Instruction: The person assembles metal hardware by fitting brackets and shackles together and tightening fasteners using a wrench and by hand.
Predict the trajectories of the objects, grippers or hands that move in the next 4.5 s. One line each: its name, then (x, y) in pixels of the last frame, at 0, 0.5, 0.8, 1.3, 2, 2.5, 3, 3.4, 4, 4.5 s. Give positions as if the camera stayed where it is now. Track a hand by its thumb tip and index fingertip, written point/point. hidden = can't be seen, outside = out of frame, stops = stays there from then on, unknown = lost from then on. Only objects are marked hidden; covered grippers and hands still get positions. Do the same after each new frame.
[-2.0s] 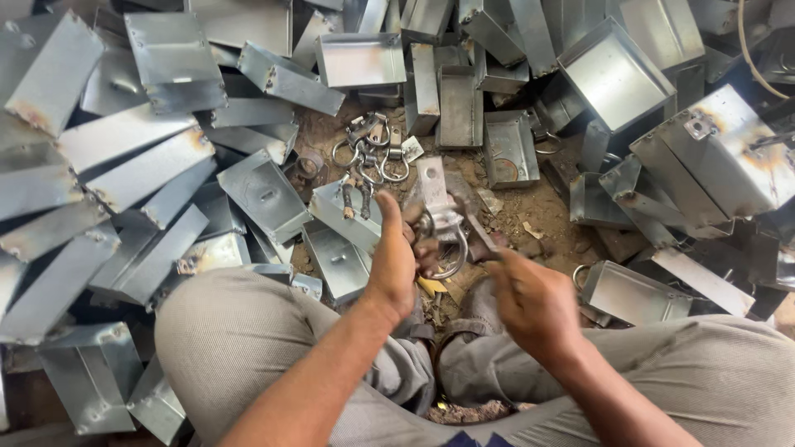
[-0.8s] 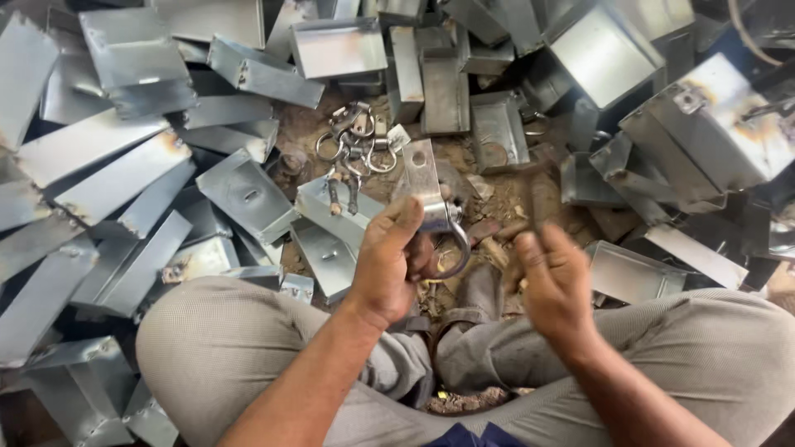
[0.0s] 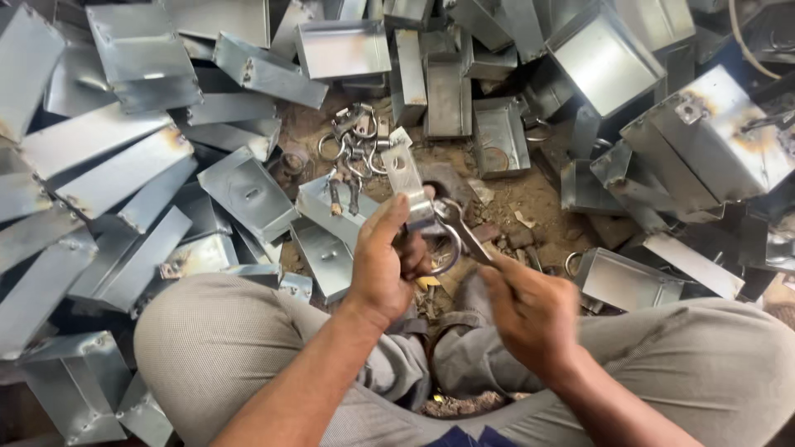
steel ring shackle with bracket: (421, 211) (425, 214) (427, 216) (419, 215) (440, 215) (434, 219) (418, 217) (375, 205) (380, 208) (430, 229)
open-end wrench: (472, 242) (480, 242) (477, 249) (523, 228) (488, 222) (483, 223) (489, 217) (465, 262) (519, 240) (482, 229)
left hand: (403, 200)/(435, 197) (399, 206)/(431, 200) (402, 207)/(430, 203) (403, 205)/(423, 210) (415, 210)/(450, 212) (430, 213)/(446, 211) (406, 203)/(421, 194) (351, 189)/(369, 177) (340, 193)/(360, 181) (411, 206)/(439, 203)
right hand: (514, 274)/(506, 258) (508, 272)/(506, 256) (510, 279)/(505, 268) (503, 254)/(502, 259) (481, 249)/(475, 259) (479, 252)/(467, 261) (501, 244)/(488, 263) (492, 275)/(488, 278) (507, 268)/(503, 272) (483, 264)/(473, 267)

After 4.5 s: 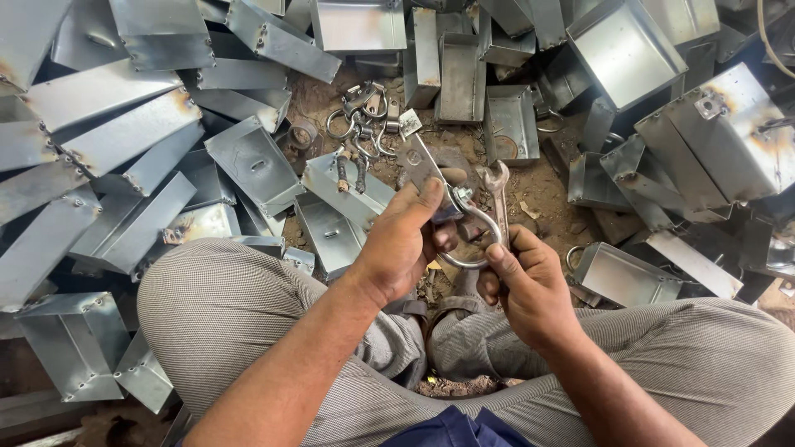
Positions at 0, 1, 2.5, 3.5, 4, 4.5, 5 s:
steel ring shackle with bracket: (447, 205) (434, 207) (442, 206) (455, 218) (448, 208) (426, 199) (426, 197)
open-end wrench: (501, 209) (477, 245) (520, 225) (513, 217) (522, 208) (533, 228) (534, 223)
left hand: (432, 179)/(459, 178) (410, 172)/(439, 204) (431, 174)/(437, 199) (448, 188)/(467, 197) (433, 179)/(443, 180) (425, 170)/(422, 171) (424, 176)/(414, 172)
right hand: (499, 244)/(488, 246) (502, 250)/(488, 268) (493, 250)/(490, 248) (503, 244)/(488, 251) (519, 228)/(494, 228) (563, 236)/(553, 242) (557, 238)/(550, 242)

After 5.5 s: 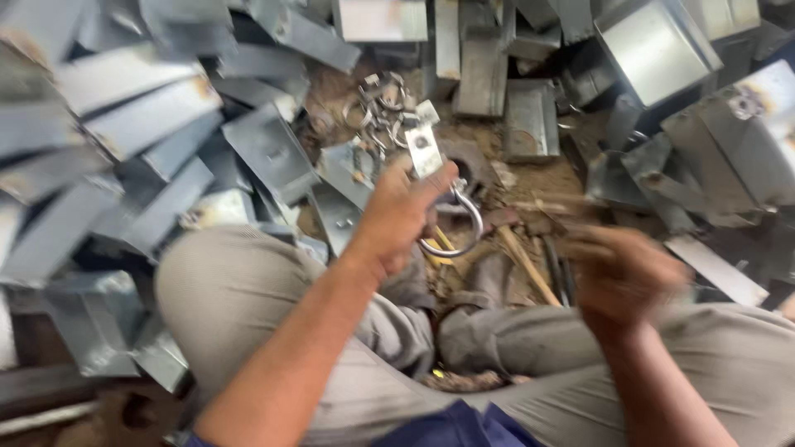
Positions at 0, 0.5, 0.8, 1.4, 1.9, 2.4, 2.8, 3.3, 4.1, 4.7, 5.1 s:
steel ring shackle with bracket: (441, 192) (460, 196) (447, 196) (484, 209) (490, 204) (481, 204) (466, 203) (466, 202) (471, 193) (486, 207) (488, 219)
open-end wrench: (556, 214) (539, 261) (505, 232) (518, 211) (527, 206) (520, 215) (496, 233) (468, 246) (522, 216) (516, 220) (525, 211)
left hand: (449, 167)/(443, 160) (469, 176)/(462, 172) (459, 170)/(454, 174) (490, 205)/(496, 170) (484, 192)/(490, 197) (459, 175)/(476, 208) (441, 166)/(451, 207) (448, 174)/(437, 220) (462, 176)/(469, 190) (477, 187)/(487, 201) (493, 207)/(489, 187)
right hand: (570, 235)/(565, 232) (542, 265)/(546, 259) (531, 253)/(538, 250) (515, 240)/(505, 236) (515, 239)/(506, 233) (507, 251)/(500, 236) (516, 250)/(500, 268) (481, 270)/(479, 305) (508, 252)/(500, 246) (502, 246)/(491, 252) (513, 241)/(496, 254)

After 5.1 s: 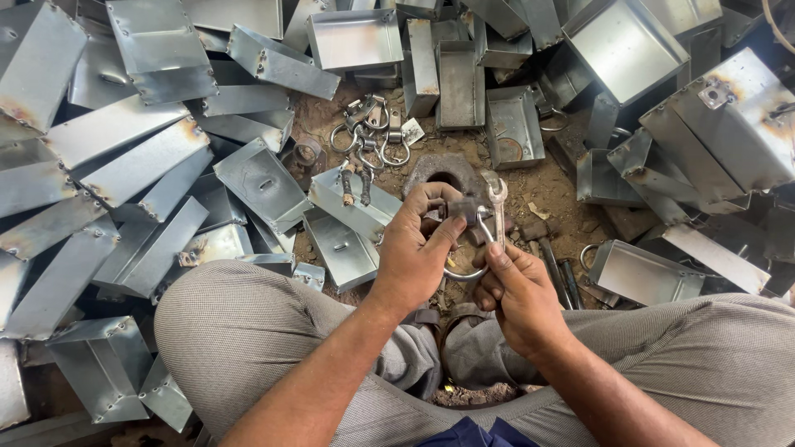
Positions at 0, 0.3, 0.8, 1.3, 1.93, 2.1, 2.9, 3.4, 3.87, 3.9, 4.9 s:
steel ring shackle with bracket: (463, 230) (463, 228) (454, 217) (445, 209) (440, 215) (433, 215) (439, 213) (449, 218) (456, 221) (458, 220) (474, 240)
open-end wrench: (499, 217) (499, 218) (488, 228) (490, 233) (540, 205) (471, 232) (484, 231) (506, 238) (477, 241) (478, 240) (510, 286)
left hand: (463, 218)/(459, 199) (465, 220)/(458, 195) (449, 205)/(457, 207) (430, 192)/(442, 204) (419, 185)/(432, 188) (417, 194)/(430, 198) (425, 192)/(438, 192) (431, 197)/(443, 185) (430, 199)/(449, 196) (432, 199)/(452, 198) (480, 245)/(464, 176)
right hand: (492, 248)/(477, 263) (496, 248)/(481, 266) (487, 254)/(473, 271) (532, 262)/(530, 223) (537, 251)/(541, 207) (521, 268)/(518, 226) (527, 272)/(532, 236) (514, 266)/(523, 223) (484, 266)/(475, 255) (487, 263)/(475, 256) (506, 248)/(480, 256)

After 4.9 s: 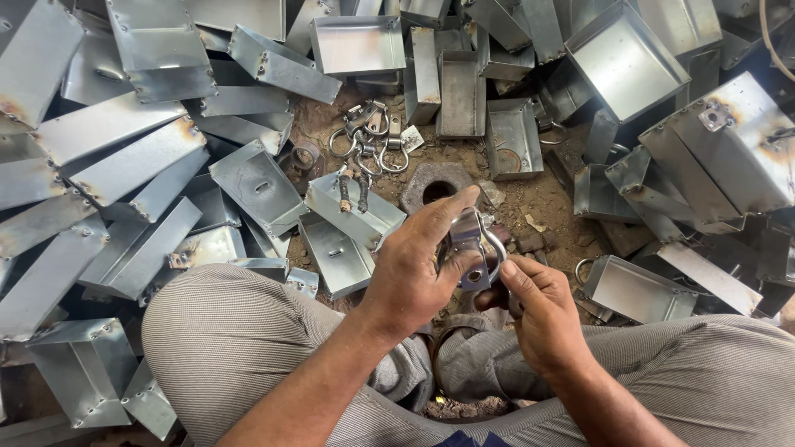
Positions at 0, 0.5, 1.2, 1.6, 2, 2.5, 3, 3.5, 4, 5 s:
steel ring shackle with bracket: (472, 248) (470, 248) (458, 223) (373, 137) stops
open-end wrench: (512, 302) (514, 252) (518, 193) (501, 227) (524, 218) (543, 144) (547, 127) (545, 114) (528, 156) (487, 262)
steel ring shackle with bracket: (549, 128) (549, 128) (549, 128) (549, 128) (549, 128) (549, 128) (556, 114) (543, 116) (469, 269) (455, 239)
left hand: (486, 261)/(474, 190) (478, 257)/(466, 194) (496, 422)/(494, 399) (473, 362)/(463, 331) (463, 358)/(463, 318) (438, 352)/(445, 310) (451, 347)/(452, 332) (504, 346)/(515, 289) (433, 226)/(473, 238) (451, 231)/(461, 219)
right hand: (509, 263)/(482, 269) (494, 269)/(476, 265) (503, 261)/(501, 249) (500, 268)/(514, 218) (503, 243)/(496, 227) (544, 152)/(549, 153) (560, 139)/(560, 122) (563, 119)/(550, 120) (543, 275)/(515, 260) (494, 287)/(492, 255)

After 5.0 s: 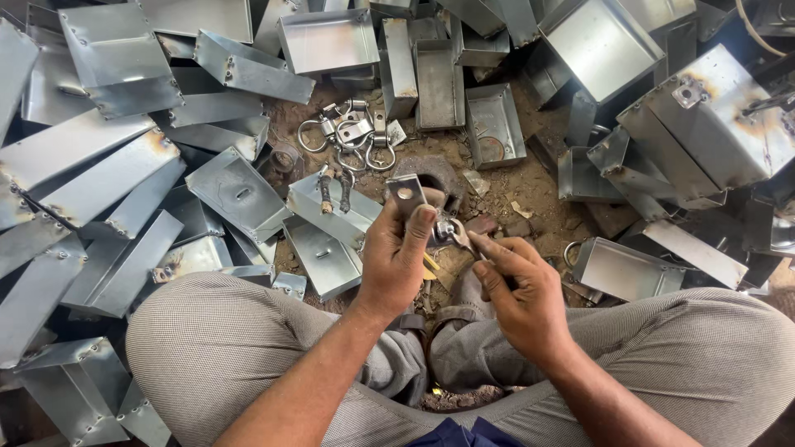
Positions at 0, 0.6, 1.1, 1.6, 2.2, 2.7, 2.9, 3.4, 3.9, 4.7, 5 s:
open-end wrench: (468, 243) (453, 270) (449, 278) (464, 270) (469, 261) (469, 253) (467, 255) (474, 259) (489, 295) (497, 249) (481, 248)
steel ring shackle with bracket: (425, 219) (417, 245) (406, 252) (429, 246) (441, 236) (444, 232) (442, 229) (441, 257) (450, 327) (415, 252) (433, 239)
left hand: (428, 213)/(439, 203) (407, 215)/(428, 230) (398, 223)/(429, 237) (426, 212)/(444, 232) (435, 222)/(450, 238) (438, 222)/(454, 234) (439, 225)/(446, 236) (439, 230)/(450, 251) (459, 260)/(463, 305) (427, 218)/(442, 216) (445, 228)/(451, 212)
right hand: (477, 268)/(473, 236) (455, 303)/(455, 257) (453, 311)/(452, 256) (468, 295)/(465, 260) (477, 284)/(478, 257) (482, 264)/(483, 281) (484, 265)/(481, 281) (489, 265)/(492, 276) (494, 298)/(511, 286) (480, 280)/(473, 271) (463, 267)/(448, 277)

